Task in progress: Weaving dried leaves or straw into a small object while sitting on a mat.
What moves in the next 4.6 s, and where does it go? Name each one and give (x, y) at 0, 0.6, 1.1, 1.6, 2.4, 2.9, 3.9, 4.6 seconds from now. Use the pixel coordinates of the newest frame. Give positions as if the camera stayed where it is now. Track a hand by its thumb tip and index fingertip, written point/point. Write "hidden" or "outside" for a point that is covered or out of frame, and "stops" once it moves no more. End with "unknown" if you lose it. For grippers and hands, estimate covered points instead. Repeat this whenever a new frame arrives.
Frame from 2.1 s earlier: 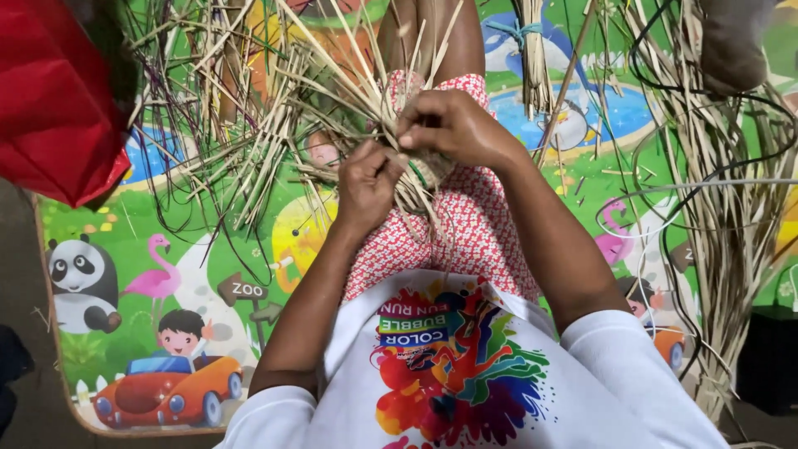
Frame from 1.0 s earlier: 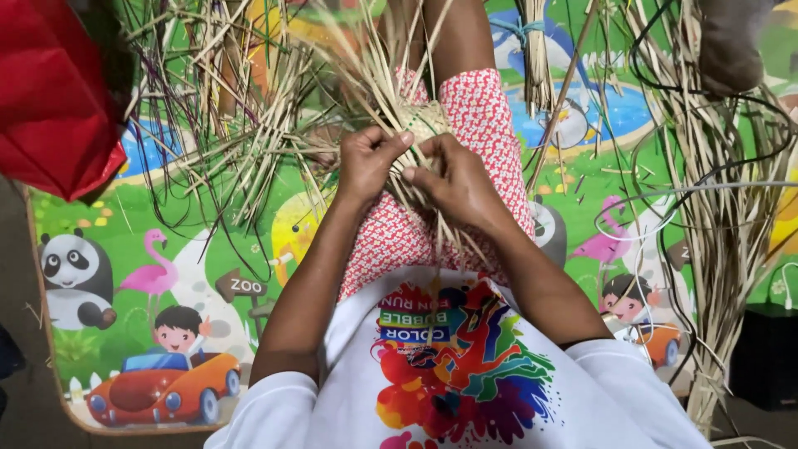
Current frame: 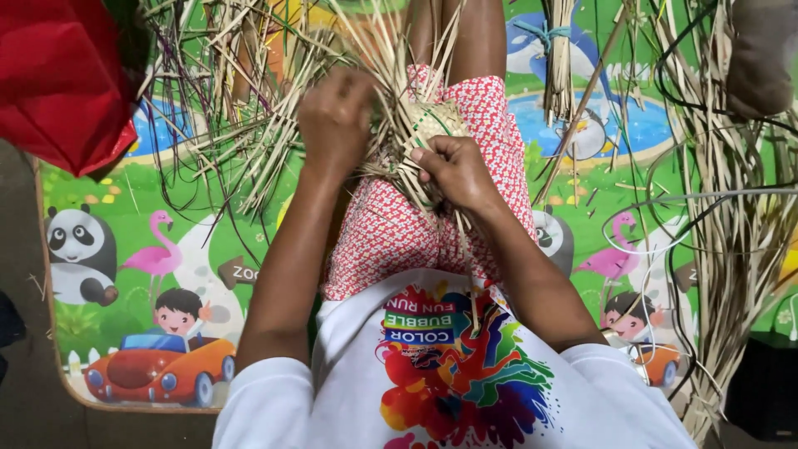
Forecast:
left hand: (362, 82)/(368, 89) (406, 146)/(401, 147) (403, 147)/(397, 139) (399, 150)/(408, 148) (424, 141)/(413, 151) (426, 146)/(410, 131) (413, 140)/(408, 134) (392, 183)/(377, 192)
right hand: (416, 153)/(423, 171) (420, 148)/(421, 160) (418, 151)/(421, 162) (413, 153)/(419, 161) (415, 178)/(430, 173) (425, 177)/(433, 155) (401, 181)/(390, 170) (407, 186)/(432, 83)

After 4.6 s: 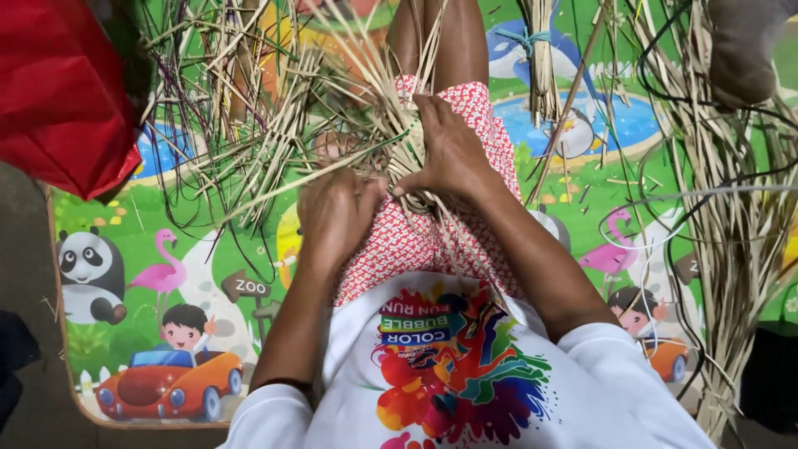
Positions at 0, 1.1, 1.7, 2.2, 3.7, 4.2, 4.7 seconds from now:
left hand: (382, 191)/(369, 201) (384, 161)/(382, 164) (373, 159)/(361, 157) (385, 166)/(381, 164) (374, 156)/(377, 155) (380, 164)/(378, 158) (372, 165)/(369, 162)
right hand: (399, 193)/(416, 91) (384, 199)/(452, 117) (415, 202)/(415, 193) (406, 135)/(407, 128) (558, 155)/(571, 108) (380, 191)/(408, 109) (381, 184)/(412, 110)

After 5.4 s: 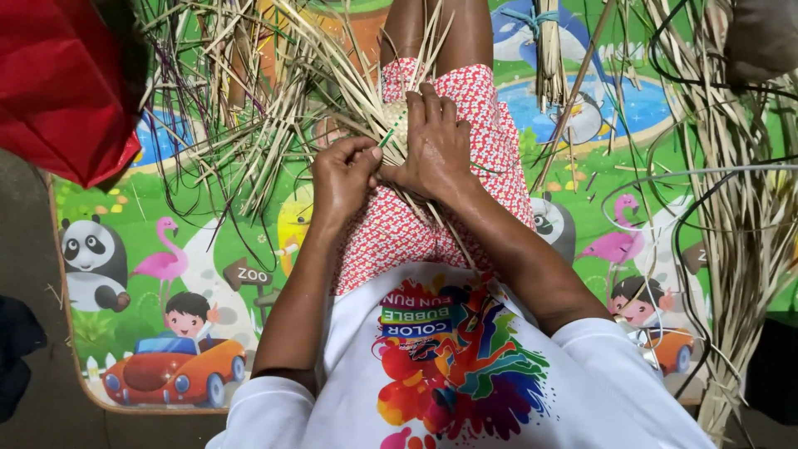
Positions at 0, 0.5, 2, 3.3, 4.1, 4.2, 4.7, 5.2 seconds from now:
small woven straw basket with loose strands: (399, 132) (400, 132) (400, 130) (403, 123) (418, 129) stops
left hand: (376, 154)/(374, 146) (378, 155)/(376, 149) (372, 148)/(375, 142) (384, 145)/(391, 141) (392, 148)/(396, 143) stops
right hand: (383, 167)/(412, 94) (384, 168)/(412, 94) (379, 180)/(403, 89) (384, 156)/(392, 151) (421, 153)/(428, 164) (423, 153)/(435, 168) (424, 168)/(427, 165) (425, 134)/(431, 147)

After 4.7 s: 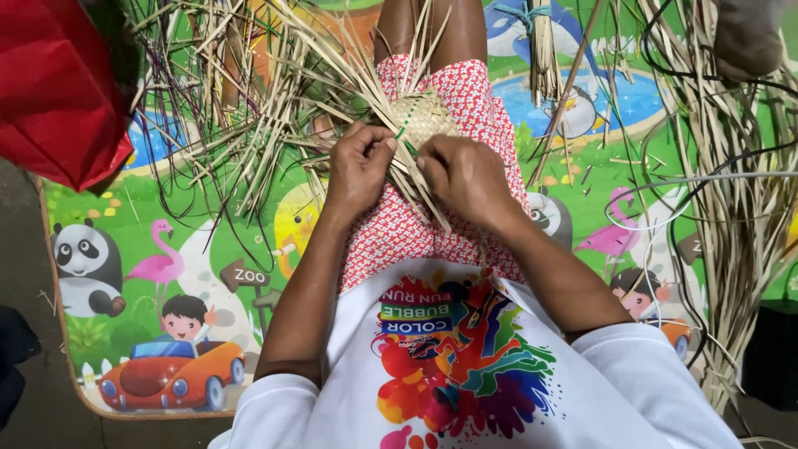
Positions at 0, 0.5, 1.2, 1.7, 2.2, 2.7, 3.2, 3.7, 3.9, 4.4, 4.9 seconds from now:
small woven straw basket with loose strands: (419, 127) (416, 127) (422, 128) (412, 131) (406, 134) (405, 133) (402, 137) (401, 134) (410, 132) (412, 132) (417, 126)
left hand: (394, 145)/(395, 142) (393, 145)/(394, 142) (391, 144)/(393, 139) (397, 138)/(393, 127) (378, 122)/(374, 126) (396, 137)/(381, 114) (375, 129)/(371, 126) (336, 83)/(334, 86) (340, 79)/(290, 65) (389, 139)/(388, 148) (379, 131)/(383, 141)
right hand: (423, 165)/(425, 163) (423, 131)/(429, 144) (502, 36)/(471, 29) (415, 139)/(400, 109) (412, 140)/(398, 117) (412, 140)/(391, 117) (417, 143)/(396, 119) (410, 107)/(418, 101) (442, 60)/(430, 78) (457, 53)/(441, 68) (323, 321)/(286, 261)

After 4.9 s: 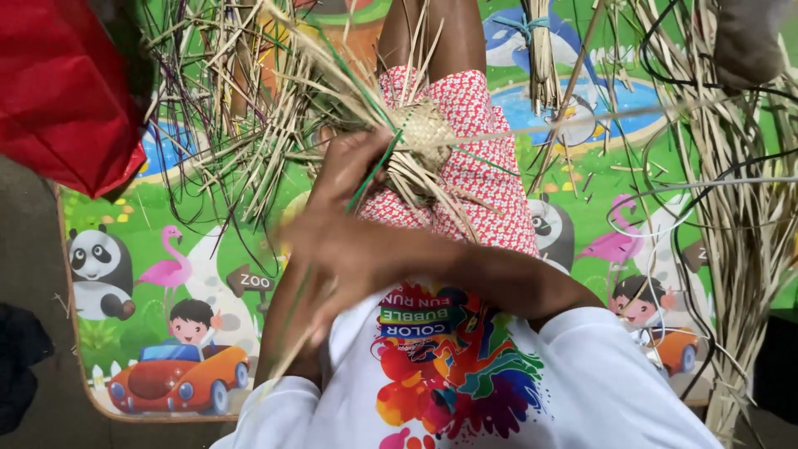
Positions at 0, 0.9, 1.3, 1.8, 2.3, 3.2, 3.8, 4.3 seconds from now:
small woven straw basket with loose strands: (418, 135) (402, 133) (404, 133) (403, 135) (401, 135) (402, 136) (414, 134) (413, 133)
left hand: (381, 139)/(384, 149) (379, 155)/(376, 147) (380, 156)/(377, 152) (368, 152)/(366, 148) (374, 151)/(370, 145) (373, 152)/(376, 146) (382, 151)/(383, 148) (393, 158)/(396, 152)
right hand: (322, 323)/(287, 264) (393, 172)/(415, 95) (391, 170)/(418, 95) (391, 170)/(417, 96) (392, 172)/(416, 98) (390, 179)/(416, 95) (403, 183)/(414, 190) (381, 162)/(385, 154)

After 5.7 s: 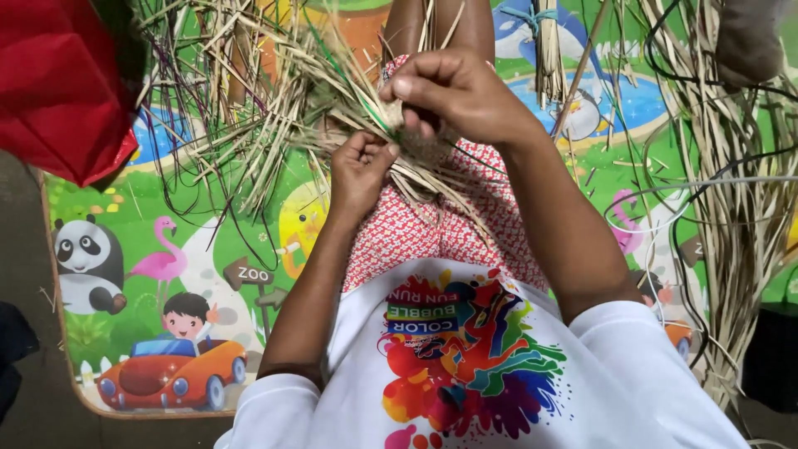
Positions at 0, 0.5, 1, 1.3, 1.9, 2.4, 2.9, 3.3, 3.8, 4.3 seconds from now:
small woven straw basket with loose strands: (414, 140) (420, 142) (420, 130) (416, 128) (419, 129) (417, 147) (421, 146) (423, 153) (414, 133) (435, 123)
left hand: (394, 150)/(392, 149) (398, 152)/(395, 146) (396, 149)/(394, 149) (397, 145)/(395, 150) (399, 145)/(398, 158) (405, 156)/(401, 154) (399, 153)/(399, 163) (397, 157)/(396, 159) (387, 151)/(383, 169) (426, 133)/(410, 149)
right hand: (402, 91)/(390, 107) (395, 138)/(395, 132) (417, 163)/(419, 164) (421, 162)/(417, 159) (422, 163)/(424, 168) (383, 129)/(398, 143) (386, 126)/(391, 133) (398, 153)/(393, 147) (417, 179)/(424, 180) (412, 176)/(439, 166)

